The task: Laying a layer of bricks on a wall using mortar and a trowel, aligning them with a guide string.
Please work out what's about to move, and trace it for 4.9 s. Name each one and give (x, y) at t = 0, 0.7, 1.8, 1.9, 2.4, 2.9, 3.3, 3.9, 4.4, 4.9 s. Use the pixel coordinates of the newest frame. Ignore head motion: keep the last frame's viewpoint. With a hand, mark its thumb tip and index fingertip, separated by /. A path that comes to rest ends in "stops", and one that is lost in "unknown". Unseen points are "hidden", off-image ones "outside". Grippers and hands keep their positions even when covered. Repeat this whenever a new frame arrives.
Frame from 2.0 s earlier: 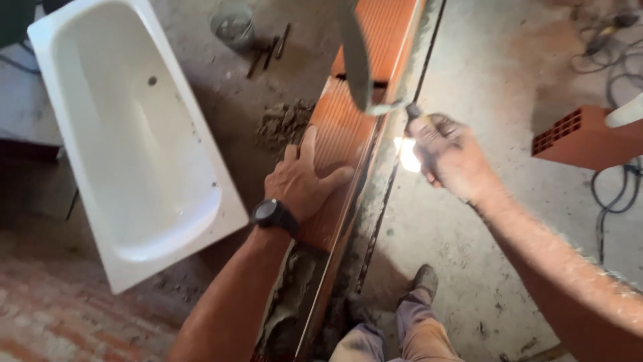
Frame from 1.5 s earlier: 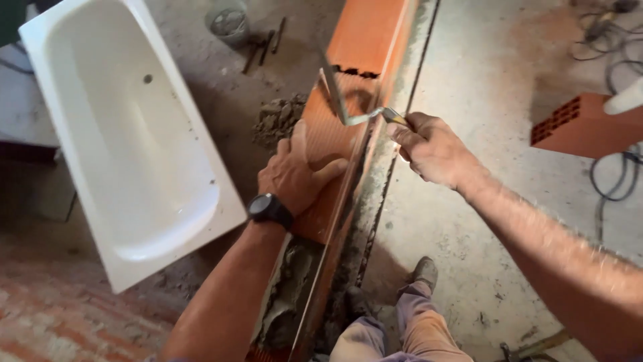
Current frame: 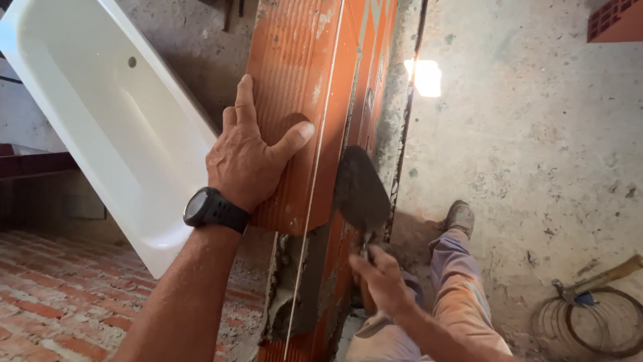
metal brick trowel with yellow handle: (363, 196) (405, 13) outside outside outside outside outside outside (279, 2) (275, 49)
left hand: (305, 131)/(243, 76) (297, 128)/(235, 74) (290, 125)/(231, 75) (292, 124)/(233, 74) (285, 149)/(236, 102) (290, 148)/(239, 105) (290, 150)/(242, 107) (289, 149)/(237, 101) (287, 149)/(237, 102) (295, 147)/(237, 107)
right hand: (352, 256)/(359, 268) (427, 123)/(421, 150) (375, 13)/outside (370, 1)/outside outside outside outside (350, 28)/(361, 27) (362, 71)/(372, 46) (362, 103)/(370, 78)

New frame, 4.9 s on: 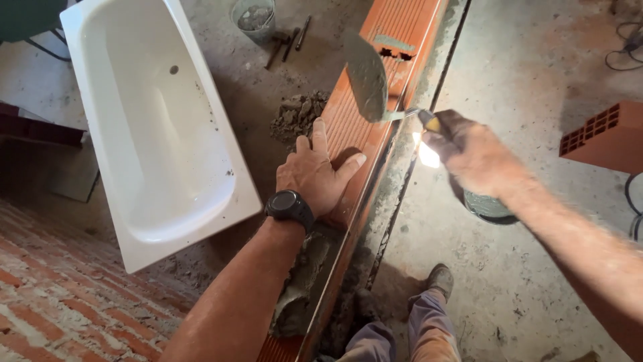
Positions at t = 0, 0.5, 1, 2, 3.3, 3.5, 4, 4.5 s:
metal brick trowel with yellow handle: (370, 85) (392, 22) (370, 59) (440, 180) (377, 228) (371, 252) (453, 141) (424, 29)
left hand: (361, 157)/(316, 119) (357, 187)/(298, 147) (357, 187)/(300, 148) (363, 186)/(302, 146) (358, 188)/(306, 157) (360, 189)/(305, 155) (359, 189)/(300, 146) (358, 188)/(300, 150)
right hand: (426, 135)/(428, 122) (450, 114)/(441, 109) (430, 119)/(422, 105) (448, 189)/(442, 201) (358, 277)/(362, 297) (355, 303)/(363, 321) (454, 208)/(455, 226) (450, 104)/(451, 104)

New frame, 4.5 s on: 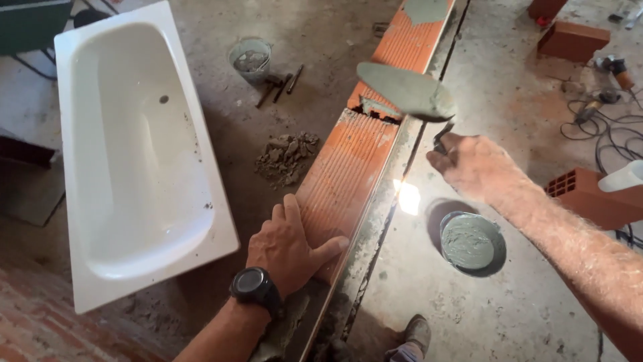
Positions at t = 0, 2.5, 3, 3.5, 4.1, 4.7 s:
metal brick trowel with yellow handle: (414, 95) (263, 233) (249, 192) (402, 58) (449, 90) (418, 94)
right hand: (436, 163)/(437, 162) (264, 197)/(275, 184) (289, 138)/(305, 113) (462, 48)/(485, 38) (516, 97)/(493, 99) (454, 144)/(463, 136)

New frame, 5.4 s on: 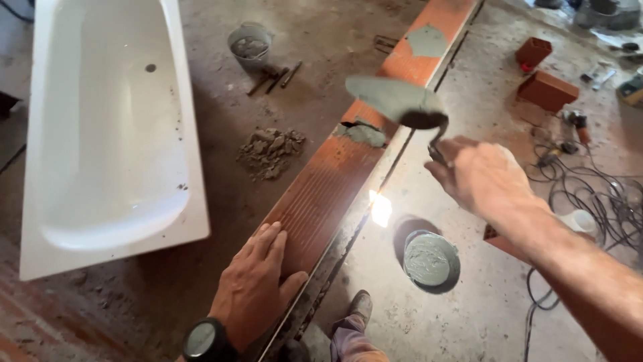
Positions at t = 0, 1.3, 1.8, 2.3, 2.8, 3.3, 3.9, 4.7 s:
metal brick trowel with yellow handle: (404, 103) (401, 130) (380, 151) (345, 165) (389, 109) (398, 141) (381, 193) (428, 274)
left hand: (305, 277)/(283, 232) (307, 277)/(284, 233) (293, 261)/(279, 220) (291, 263)/(277, 215) (291, 263)/(278, 208) stops
right hand: (427, 169)/(444, 167) (426, 187)/(459, 203) (427, 198)/(432, 220) (389, 229)/(395, 245) (440, 168)/(426, 179) (409, 215)/(410, 216) (353, 232)/(353, 240) (421, 341)/(405, 341)

